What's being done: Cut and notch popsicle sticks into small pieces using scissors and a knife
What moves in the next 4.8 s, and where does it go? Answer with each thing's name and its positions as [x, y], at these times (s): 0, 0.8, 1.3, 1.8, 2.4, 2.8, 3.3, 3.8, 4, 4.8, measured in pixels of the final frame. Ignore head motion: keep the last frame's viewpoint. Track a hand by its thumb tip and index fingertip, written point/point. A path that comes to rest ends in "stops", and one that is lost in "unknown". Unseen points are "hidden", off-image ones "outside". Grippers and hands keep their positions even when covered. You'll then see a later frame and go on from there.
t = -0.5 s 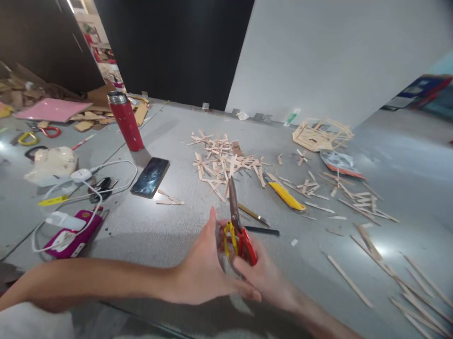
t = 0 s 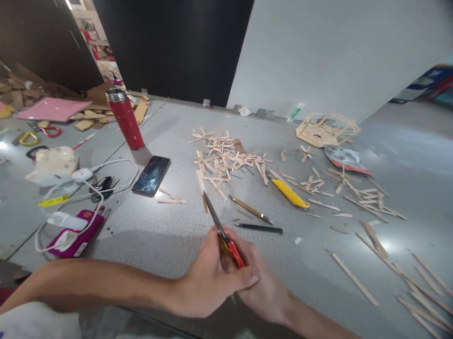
scissors with red and yellow handles: [224, 237] [230, 235] [228, 237] [242, 245] [243, 247] [262, 266] [256, 239] stops
wooden popsicle stick: [201, 183] [217, 177] [214, 182] [201, 200] [198, 217] [201, 203] [215, 227] [214, 230] [215, 230] [211, 222]
left hand: [258, 273]/[237, 243] [246, 235]/[242, 241] [241, 233]/[236, 249] [195, 191]/[195, 211] [201, 208]/[187, 226] [189, 185]/[180, 208] [203, 200]/[187, 232] [210, 212]/[201, 241] [210, 212]/[201, 240] [216, 228]/[214, 236]
right hand: [220, 263]/[220, 255] [227, 246]/[227, 253] [223, 233]/[228, 255] [239, 253]/[246, 265] [242, 256]/[245, 276] [259, 273]/[265, 297] [253, 224]/[252, 225] [215, 227]/[221, 249] [219, 228]/[218, 245] [222, 225]/[222, 242]

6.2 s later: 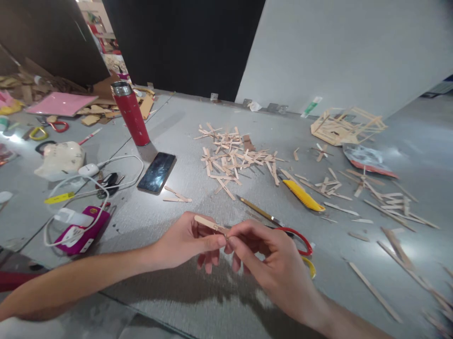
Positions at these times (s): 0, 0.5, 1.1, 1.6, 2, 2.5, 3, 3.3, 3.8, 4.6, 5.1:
scissors with red and yellow handles: [280, 235] [280, 235] [280, 235] [280, 235] [280, 235] [280, 235] [280, 235] [280, 235] [280, 235] [280, 235] [264, 239]
wooden popsicle stick: [212, 225] [219, 230] [215, 230] [215, 232] [216, 235] [215, 234] [214, 233] [215, 233] [215, 232] [214, 230] [225, 220]
slim brass craft knife: [260, 211] [260, 211] [260, 211] [259, 205] [239, 219] [228, 241] [226, 241] [227, 241] hidden hidden [296, 207]
left hand: [232, 238]/[224, 253] [221, 211]/[216, 217] [211, 220]/[207, 231] [206, 226]/[205, 237] [211, 226]/[207, 236] [210, 226]/[204, 238] [211, 227]/[204, 239] [212, 227]/[203, 239] [212, 227]/[203, 237] [213, 226]/[204, 235] [215, 220]/[210, 229]
right hand: [226, 236]/[224, 250] [225, 235]/[226, 248] [334, 184]/[326, 190] [257, 206]/[259, 209] [244, 224]/[240, 227] [247, 249]/[224, 235] [242, 247]/[223, 234] [240, 249]/[222, 234] [243, 247]/[224, 230] [243, 250]/[223, 233] [292, 241]/[280, 233]

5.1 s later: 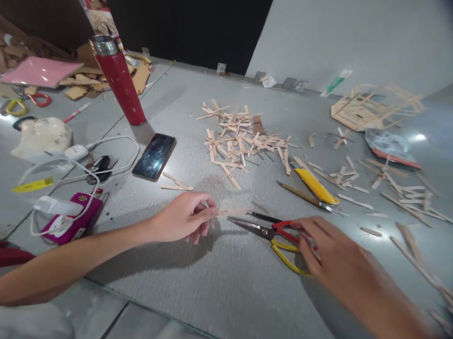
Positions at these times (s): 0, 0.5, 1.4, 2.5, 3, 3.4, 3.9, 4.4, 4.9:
scissors with red and yellow handles: [275, 235] [295, 240] [290, 288] [282, 289] [284, 292] [281, 288] [280, 287] [280, 274] [265, 240]
wooden popsicle stick: [230, 212] [244, 207] [291, 258] [303, 264] [303, 263] [304, 265] [306, 265] [306, 226] [318, 231]
left hand: [219, 211]/[213, 221] [224, 206]/[222, 227] [278, 251]/[274, 290] [276, 260]/[271, 294] [275, 259]/[264, 298] [274, 260]/[265, 296] [275, 260]/[258, 295] [274, 230]/[265, 259] [282, 235]/[272, 264]
right hand: [300, 233]/[287, 225] [292, 261]/[292, 244] outside/[260, 271] [263, 289]/[254, 304] [267, 286]/[257, 308] [261, 284]/[252, 305] [259, 280]/[247, 300] [271, 283]/[247, 271] [267, 247]/[260, 238]

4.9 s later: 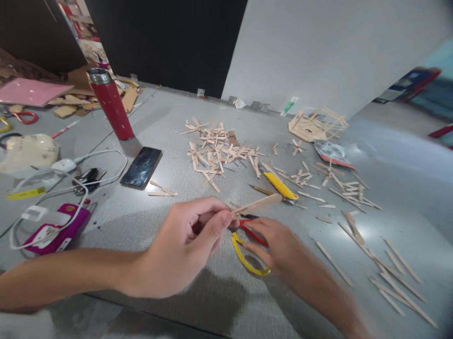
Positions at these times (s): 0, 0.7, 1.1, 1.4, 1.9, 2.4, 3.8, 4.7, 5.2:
wooden popsicle stick: [255, 204] [260, 219] [265, 227] [259, 221] [255, 220] [252, 219] [260, 226] [258, 219] [248, 216]
left hand: [233, 209]/[231, 234] [248, 224]/[238, 247] [252, 230]/[235, 252] [247, 226]/[237, 249] [235, 230]/[233, 247] [226, 231]/[231, 240] [244, 228]/[231, 252] [247, 222]/[233, 247] [230, 226]/[228, 243]
right hand: [241, 237]/[235, 231] [245, 226]/[244, 231] [246, 226]/[244, 229] [246, 229]/[245, 229] [242, 230]/[242, 232] [238, 226]/[240, 230] [247, 231]/[244, 231] [243, 222]/[239, 227] [238, 222]/[238, 225]

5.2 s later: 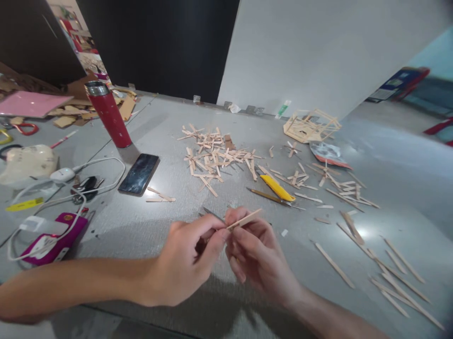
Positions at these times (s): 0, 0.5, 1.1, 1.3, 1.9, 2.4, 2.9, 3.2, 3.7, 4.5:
wooden popsicle stick: [242, 220] [244, 226] [247, 227] [248, 230] [254, 226] [256, 228] [253, 232] [251, 228] [249, 224] [254, 227]
left hand: [225, 230]/[224, 248] [224, 237]/[230, 249] [229, 236]/[232, 252] [231, 241]/[233, 257] [237, 226]/[238, 243] [234, 226]/[234, 245] [232, 234]/[231, 246] [231, 230]/[230, 247] [235, 227]/[230, 245] [242, 226]/[231, 242]
right hand: [232, 226]/[232, 229] [229, 231]/[235, 235] [228, 233]/[233, 236] [228, 236]/[233, 238] [249, 223]/[243, 242] [244, 225]/[240, 240] [232, 230]/[241, 240] [234, 232]/[236, 239] [238, 229]/[237, 237] [239, 231]/[241, 242]

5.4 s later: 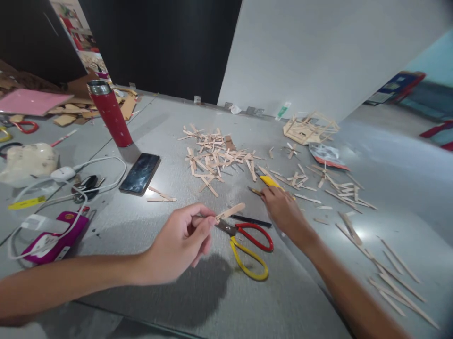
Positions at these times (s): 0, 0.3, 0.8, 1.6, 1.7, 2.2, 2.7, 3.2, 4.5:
wooden popsicle stick: [229, 212] [226, 207] [230, 211] [232, 211] [232, 211] [230, 213] [230, 213] [232, 213] [239, 220]
slim brass craft knife: [268, 197] [260, 232] [239, 244] [239, 247] [238, 248] [236, 249] [236, 253] [239, 250] [242, 258]
left hand: [223, 215]/[216, 229] [217, 212]/[210, 225] [216, 220]/[212, 231] [221, 220]/[213, 232] [222, 219]/[213, 232] [221, 220]/[213, 234] [222, 222]/[215, 235] [224, 221]/[215, 233] [226, 225]/[219, 236]
right hand: [264, 195]/[259, 199] [255, 219]/[247, 219] [242, 252]/[229, 229] [243, 249]/[226, 233] [243, 250]/[225, 234] [240, 252]/[224, 233] [238, 253]/[222, 238] [242, 250]/[223, 234] [243, 259]/[234, 235]

